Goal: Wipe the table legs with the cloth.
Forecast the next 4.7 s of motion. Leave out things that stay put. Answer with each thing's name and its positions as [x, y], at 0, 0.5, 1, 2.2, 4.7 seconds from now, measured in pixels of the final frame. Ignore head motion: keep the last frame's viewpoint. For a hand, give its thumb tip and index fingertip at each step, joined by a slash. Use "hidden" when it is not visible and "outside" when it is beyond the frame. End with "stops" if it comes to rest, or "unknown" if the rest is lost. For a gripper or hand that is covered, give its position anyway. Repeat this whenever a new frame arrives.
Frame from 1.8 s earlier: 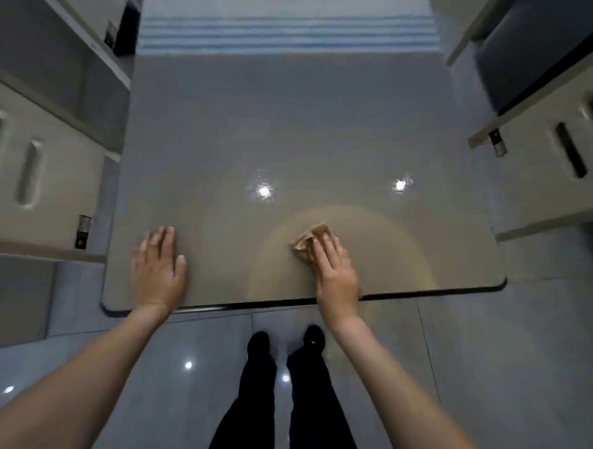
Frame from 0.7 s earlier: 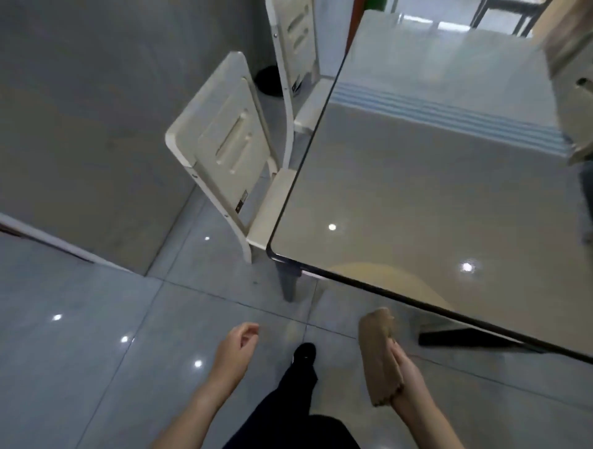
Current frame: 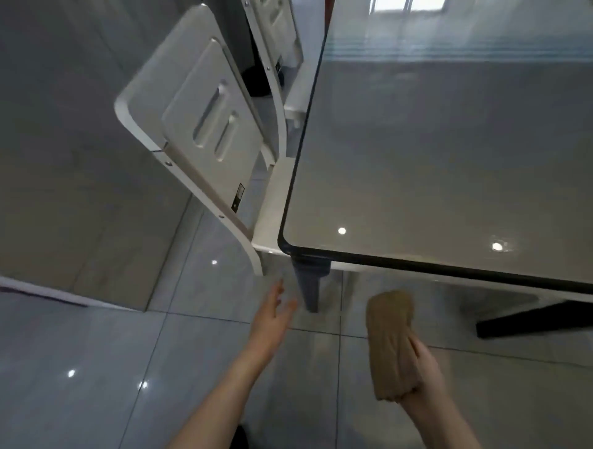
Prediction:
brown cloth: [390, 344] [364, 307] [341, 274] [311, 291] [308, 298]

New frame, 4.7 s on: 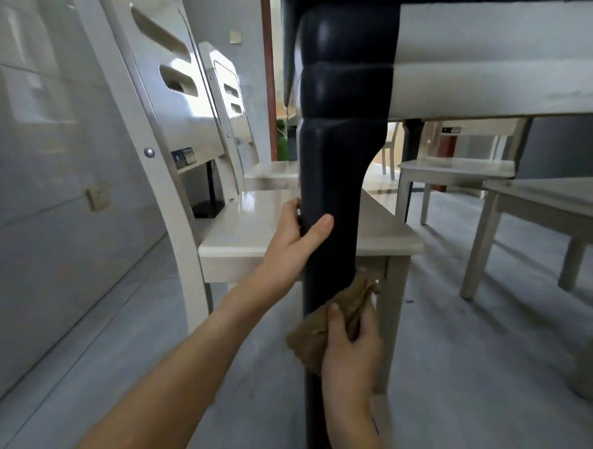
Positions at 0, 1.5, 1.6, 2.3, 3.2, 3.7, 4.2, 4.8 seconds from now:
brown cloth: [329, 324] hidden hidden hidden hidden hidden outside outside
left hand: [332, 218]/[318, 199] outside/[388, 35] unknown

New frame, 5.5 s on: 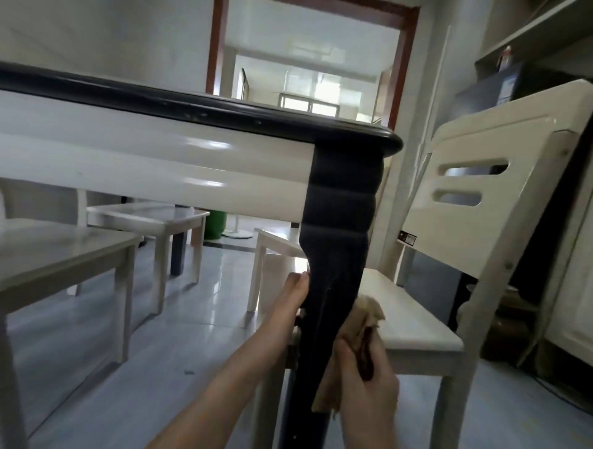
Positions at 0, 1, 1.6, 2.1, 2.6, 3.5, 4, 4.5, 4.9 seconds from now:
brown cloth: [352, 338] [308, 390] [325, 424] [328, 412] [331, 400] [333, 373] outside outside [352, 383]
left hand: [306, 268]/[311, 277] [310, 285]/[320, 281] [309, 283]/[319, 279] [309, 284]/[316, 278] [309, 287]/[319, 289] [312, 286]/[318, 279] [308, 290]/[318, 279] [303, 291]/[319, 290] [318, 280]/[319, 272]
right hand: [336, 336]/[364, 303] [317, 402]/[315, 369] [312, 417]/[353, 387] unknown

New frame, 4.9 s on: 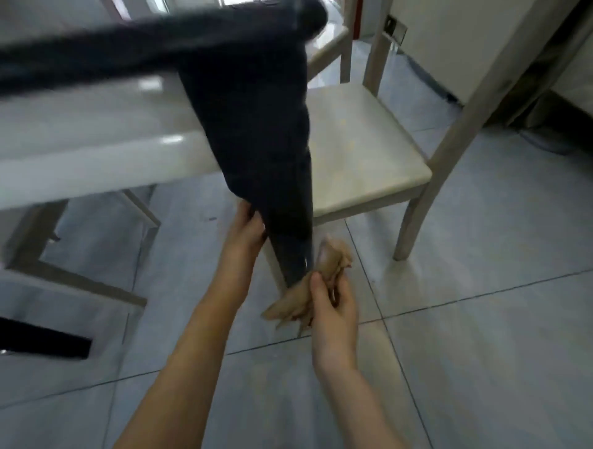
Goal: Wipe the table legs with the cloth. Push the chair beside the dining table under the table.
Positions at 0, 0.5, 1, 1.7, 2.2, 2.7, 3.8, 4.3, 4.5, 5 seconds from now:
brown cloth: [310, 290] hidden hidden outside outside outside stops

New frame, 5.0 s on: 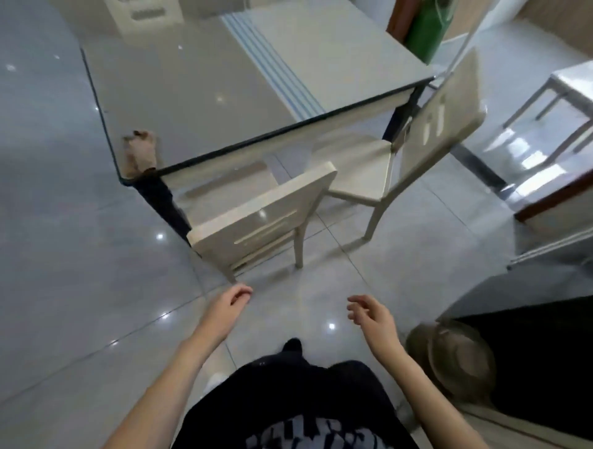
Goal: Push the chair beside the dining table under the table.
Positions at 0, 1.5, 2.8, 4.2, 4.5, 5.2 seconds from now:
cream chair with slotted back: [259, 227] [245, 206] [234, 165] [221, 173] stops
left hand: [249, 294]/[255, 296] [205, 181]/[210, 195] [183, 116]/[186, 131] [297, 281]/[301, 286] [322, 282]/[329, 286] [387, 190]/[392, 191]
right hand: [354, 307]/[347, 303] [274, 155]/[293, 171] [241, 98]/[257, 115] [435, 362]/[426, 361] [466, 346]/[457, 344] [507, 250]/[499, 252]

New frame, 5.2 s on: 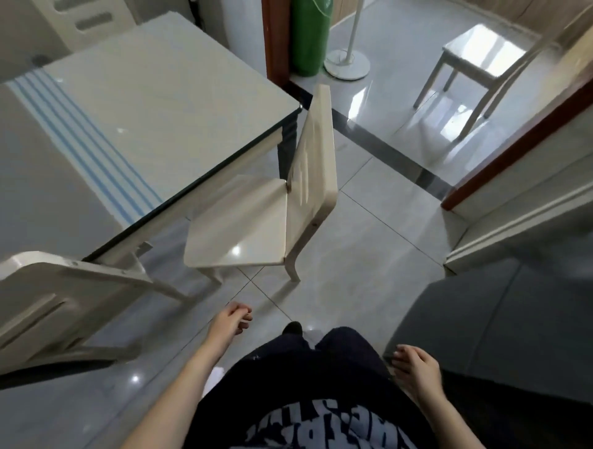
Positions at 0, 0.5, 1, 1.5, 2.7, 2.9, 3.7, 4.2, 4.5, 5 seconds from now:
cream chair with slotted back: [287, 208] [287, 208] [282, 201] [272, 203] [256, 232] [247, 231] [243, 212] [242, 196] [243, 199] [245, 192]
left hand: [245, 312]/[250, 314] [261, 310]/[266, 309] [326, 165]/[309, 167] [327, 148]/[317, 166] [245, 208]/[228, 234] [218, 207]/[203, 232] [178, 167]/[170, 195] [181, 152]/[171, 178] [190, 151]/[181, 178] [198, 155]/[197, 178]
right hand: [403, 351]/[395, 354] [376, 202]/[367, 205] [332, 105]/[319, 102] [313, 100]/[326, 110] [288, 160]/[309, 172] [270, 161]/[292, 175] [242, 130]/[260, 140] [237, 109]/[253, 119] [244, 109]/[260, 120] [260, 119]/[258, 122]

